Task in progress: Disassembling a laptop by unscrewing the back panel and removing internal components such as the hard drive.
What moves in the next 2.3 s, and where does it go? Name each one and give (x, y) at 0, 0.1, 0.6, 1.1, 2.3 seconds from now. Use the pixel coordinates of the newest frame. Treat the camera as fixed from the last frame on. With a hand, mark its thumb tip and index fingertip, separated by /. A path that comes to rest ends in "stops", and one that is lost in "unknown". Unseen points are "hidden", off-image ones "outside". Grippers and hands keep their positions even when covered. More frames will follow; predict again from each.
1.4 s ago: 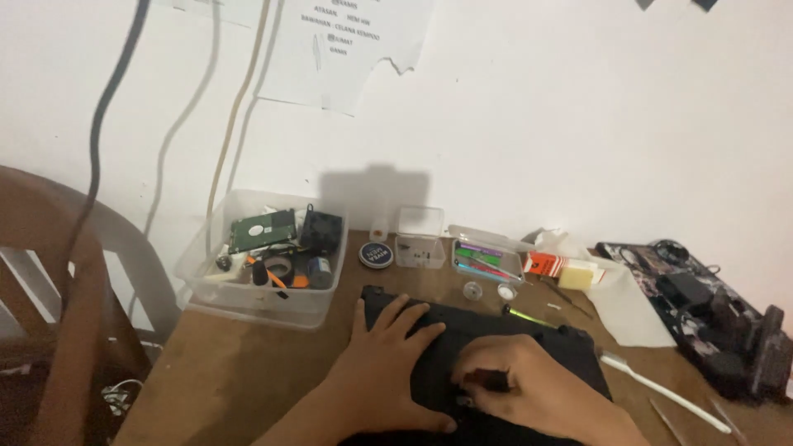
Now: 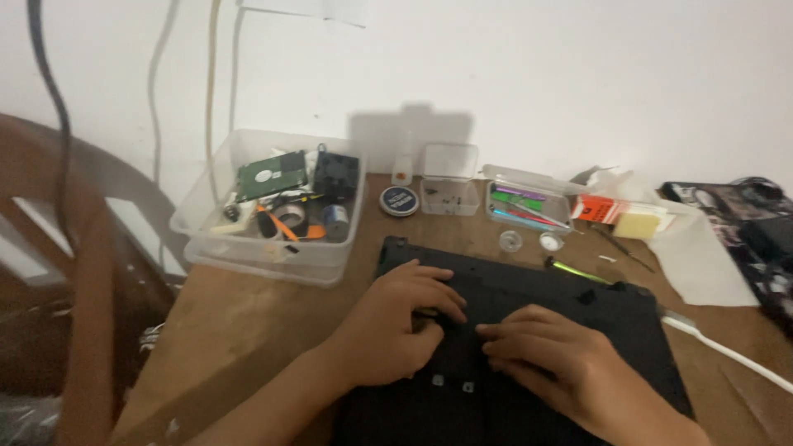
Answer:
small black cover panel with metal tabs: (456, 351) (453, 349) (450, 349) (451, 349) (483, 374)
left hand: (428, 329)/(460, 325) (424, 328)/(459, 326) (423, 323)/(453, 328) (424, 322)/(454, 327) (490, 383)/(493, 350)
right hand: (501, 368)/(486, 356) (499, 369)/(486, 357) (493, 370)/(477, 361) (482, 369)/(474, 360) (674, 314)/(644, 314)

